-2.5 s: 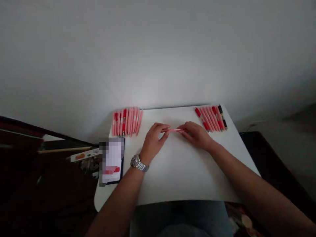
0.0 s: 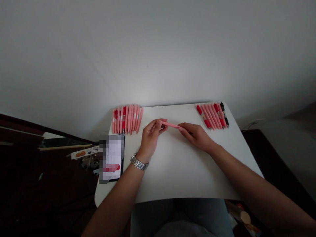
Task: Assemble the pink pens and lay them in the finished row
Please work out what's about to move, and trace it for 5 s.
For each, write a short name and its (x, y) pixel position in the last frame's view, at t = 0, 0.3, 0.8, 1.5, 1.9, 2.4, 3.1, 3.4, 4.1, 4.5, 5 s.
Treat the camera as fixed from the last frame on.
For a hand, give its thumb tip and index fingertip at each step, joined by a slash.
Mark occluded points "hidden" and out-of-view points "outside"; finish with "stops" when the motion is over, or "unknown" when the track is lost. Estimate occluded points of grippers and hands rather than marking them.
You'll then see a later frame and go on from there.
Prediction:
left hand: (161, 122)/(166, 121) (161, 122)/(166, 122) (162, 122)/(167, 121) (168, 125)/(173, 126) (165, 124)/(170, 125) (166, 123)/(169, 122) (166, 124)/(169, 123) (169, 125)/(171, 123) stops
right hand: (180, 130)/(175, 129) (179, 131)/(176, 131) (179, 131)/(177, 130) (178, 133)/(177, 136) (176, 132)/(176, 134) (179, 130)/(172, 127) (177, 131)/(177, 129) (178, 130)/(177, 128) (178, 130)/(176, 127) (179, 130)/(174, 125) (178, 131)/(177, 128)

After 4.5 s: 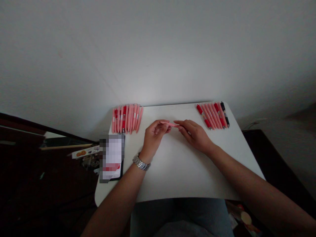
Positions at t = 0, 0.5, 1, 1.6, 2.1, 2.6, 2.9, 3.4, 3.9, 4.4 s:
pink pen tip section: (167, 123) (168, 123) (167, 124) (167, 123) (167, 124) (166, 123) (165, 123) (164, 121) (157, 120) (158, 121)
left hand: (169, 125)/(170, 123) (169, 125)/(170, 123) (169, 124)/(169, 124) (169, 125)/(169, 124) (169, 125)/(169, 124) (167, 123)/(167, 123) (165, 123)/(166, 122) (161, 122)/(162, 120) (155, 119)/(157, 120) (162, 121)/(158, 117)

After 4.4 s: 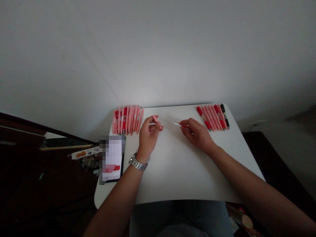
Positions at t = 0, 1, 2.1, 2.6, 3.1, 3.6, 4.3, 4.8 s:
small metal pen spring: (171, 122) (171, 121) (171, 122) (167, 126) (168, 128) (165, 126) (159, 123) (154, 123)
left hand: (162, 123)/(158, 118) (159, 128)/(159, 125) (157, 124)/(158, 122) (168, 129)/(167, 125) (168, 129)/(168, 127) (167, 128)/(165, 126) (159, 124)/(155, 121) (152, 125)/(154, 120)

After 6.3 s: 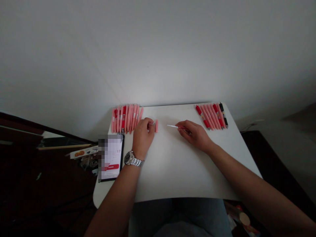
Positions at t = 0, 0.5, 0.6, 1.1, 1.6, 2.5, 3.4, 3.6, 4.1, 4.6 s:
white pen refill: (173, 126) (173, 126) (173, 126) (173, 126) (172, 128) (167, 124) (149, 122) (150, 120) (152, 120) (152, 121)
left hand: (152, 125)/(155, 124) (152, 125)/(154, 126) (152, 125)/(154, 125) (162, 125)/(164, 122) (172, 132)/(174, 127) (165, 124)/(164, 123) (150, 121)/(149, 112) (151, 121)/(149, 114) (151, 124)/(152, 123) (153, 125)/(153, 124)

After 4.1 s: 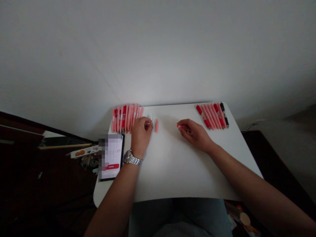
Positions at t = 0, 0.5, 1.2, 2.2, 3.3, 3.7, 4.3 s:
pink pen barrel: (183, 127) (183, 127) (181, 129) (175, 129) (176, 130) (176, 131) (178, 129)
left hand: (152, 124)/(152, 122) (153, 124)/(153, 124) (163, 126)/(165, 122) (170, 131)/(172, 129) (170, 131)/(171, 133) stops
right hand: (181, 130)/(178, 126) (180, 131)/(178, 126) (177, 131)/(179, 128) (176, 133)/(175, 129) (177, 133)/(173, 130) (176, 134)/(173, 131) (178, 134)/(176, 130)

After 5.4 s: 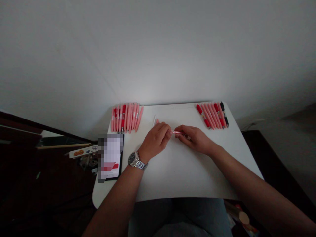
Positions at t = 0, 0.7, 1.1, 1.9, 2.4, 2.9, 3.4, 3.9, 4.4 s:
pink pen barrel: (176, 132) (175, 134) (175, 133) (174, 127) (176, 123) stops
left hand: (172, 132)/(171, 136) (175, 133)/(172, 137) (172, 131)/(171, 136) (165, 126)/(164, 132) (168, 127)/(168, 128) (164, 125)/(164, 120) (164, 128)/(161, 119) (164, 129)/(163, 121) (163, 129)/(163, 123)
right hand: (177, 136)/(175, 135) (175, 137)/(177, 139) (174, 137)/(174, 136) (179, 131)/(177, 128) (184, 124)/(179, 119) (186, 121)/(182, 116) stops

